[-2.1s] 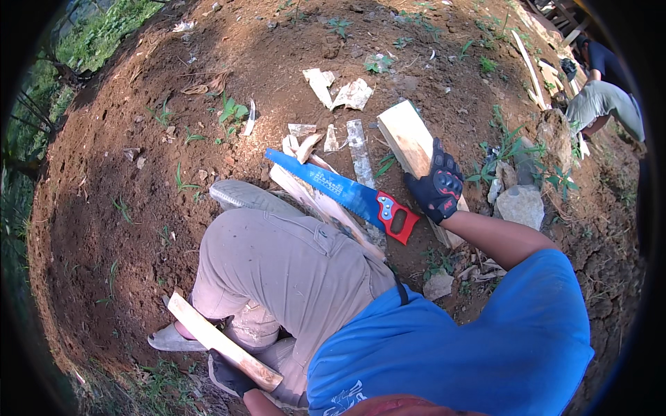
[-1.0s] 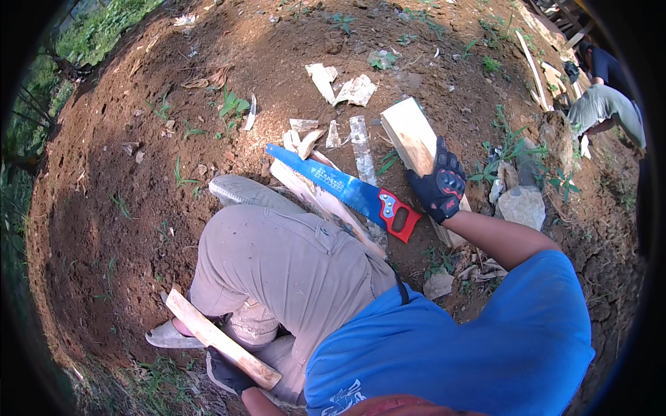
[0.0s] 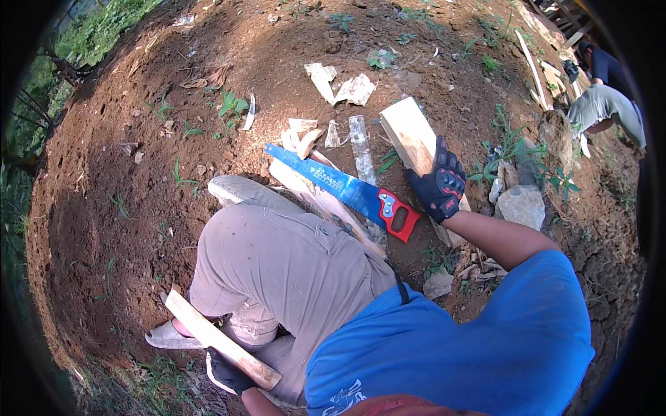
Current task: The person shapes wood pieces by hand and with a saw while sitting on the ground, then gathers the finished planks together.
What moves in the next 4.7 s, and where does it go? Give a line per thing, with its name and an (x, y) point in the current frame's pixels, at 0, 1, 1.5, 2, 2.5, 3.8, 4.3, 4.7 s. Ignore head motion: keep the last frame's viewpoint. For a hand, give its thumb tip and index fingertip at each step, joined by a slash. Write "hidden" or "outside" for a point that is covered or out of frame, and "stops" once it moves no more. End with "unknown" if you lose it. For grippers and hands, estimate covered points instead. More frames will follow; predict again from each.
stack of wooden planks: (428, 168) (427, 169) (427, 168) (427, 170) (426, 164) (405, 147) (407, 152) (410, 156)
left hand: (215, 351)/(213, 347) (211, 350)/(218, 346) (208, 350)/(218, 346) (210, 349)/(220, 346) (215, 341)/(226, 345) (215, 338)/(228, 340) stops
right hand: (415, 173)/(444, 138) (413, 172)/(444, 138) (414, 172)/(443, 138) (415, 171)/(445, 137) (423, 148)/(438, 129) (396, 150)/(412, 133) (401, 151)/(405, 133) (407, 149)/(408, 133)

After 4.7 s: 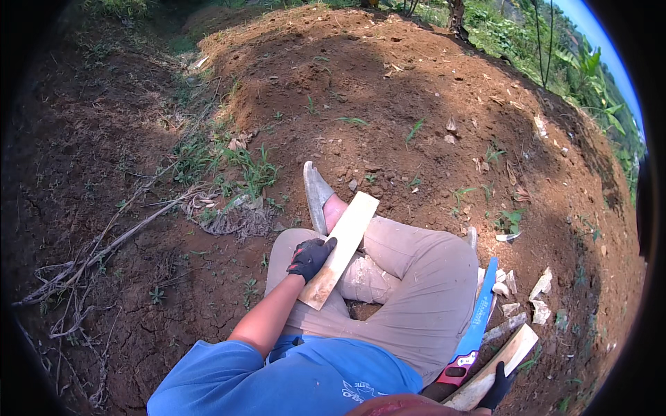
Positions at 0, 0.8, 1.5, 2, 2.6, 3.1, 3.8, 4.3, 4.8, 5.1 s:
stack of wooden planks: (496, 369) (497, 369) (495, 370) (495, 371) (495, 371) (495, 371) (496, 370) (494, 373) (482, 376) (478, 364)
right hand: (503, 364)/(512, 361) (505, 365)/(510, 361) (505, 366)/(511, 362) (504, 365)/(511, 362) (505, 366)/(512, 362) (504, 366)/(512, 363) (504, 366)/(512, 362) (505, 365)/(511, 363) (488, 361)/(514, 365) (474, 347)/(513, 359)

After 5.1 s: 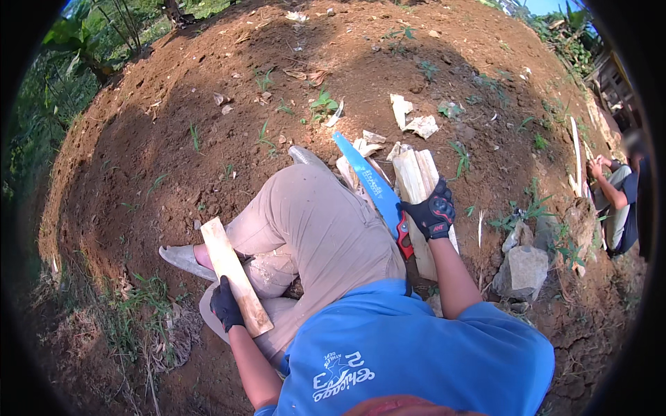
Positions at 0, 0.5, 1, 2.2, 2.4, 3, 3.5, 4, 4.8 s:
single thin wooden plank: (235, 277) (234, 277) (207, 261) (200, 264) hidden hidden hidden hidden hidden
stack of wooden planks: (426, 212) (446, 208) (410, 172) (244, 265) (241, 268) (235, 265) (220, 268) (218, 270) (242, 252)
left hand: (222, 276)/(228, 287) (221, 276)/(227, 287) (193, 263)/(224, 251) (202, 303)/(230, 266) (201, 282)/(218, 257) (196, 279)/(217, 258) (186, 296)/(183, 269) (195, 299)/(180, 280) (219, 279)/(193, 241)
right hand: (405, 207)/(447, 178) (448, 186)/(444, 180) (439, 136)/(407, 130) (215, 261)/(225, 202) (197, 259)/(215, 211) (206, 255)/(229, 196) (184, 269)/(212, 203) (210, 296)/(223, 217) (427, 205)/(433, 180)

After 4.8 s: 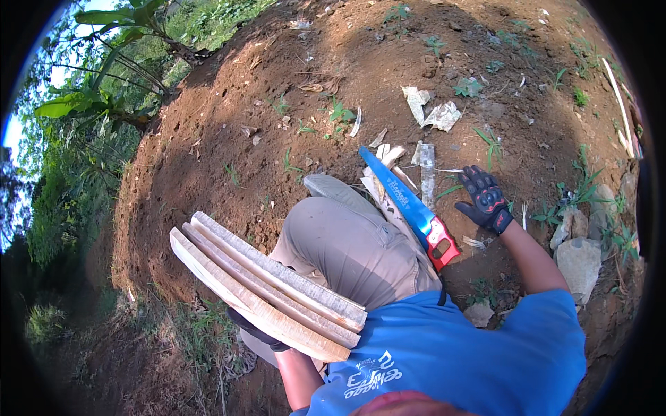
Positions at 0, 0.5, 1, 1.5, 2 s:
stack of wooden planks: (265, 290) (267, 279) (288, 264) (261, 244) (253, 213)
left hand: (243, 316)/(227, 285) (229, 301)/(213, 273) (233, 280)/(215, 256) (231, 266)/(214, 237) (202, 234)/(209, 201)
right hand: (461, 205)/(464, 175) (460, 218)/(459, 186) (461, 219)/(461, 189) (460, 219)/(461, 189) (470, 225)/(455, 183)

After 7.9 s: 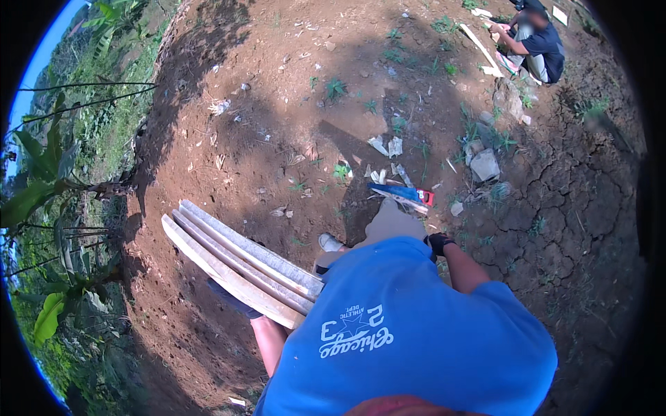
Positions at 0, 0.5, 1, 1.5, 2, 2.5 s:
stack of wooden planks: (239, 266) (307, 171) (377, 56) outside outside outside
left hand: (211, 284)/(214, 253) (265, 178)/(280, 148) (357, 30)/(358, 31) outside outside outside
right hand: (428, 249)/(430, 246) (467, 215)/(468, 216) (477, 183)/(475, 189) (510, 138)/(510, 146) (525, 134)/(526, 148) outside

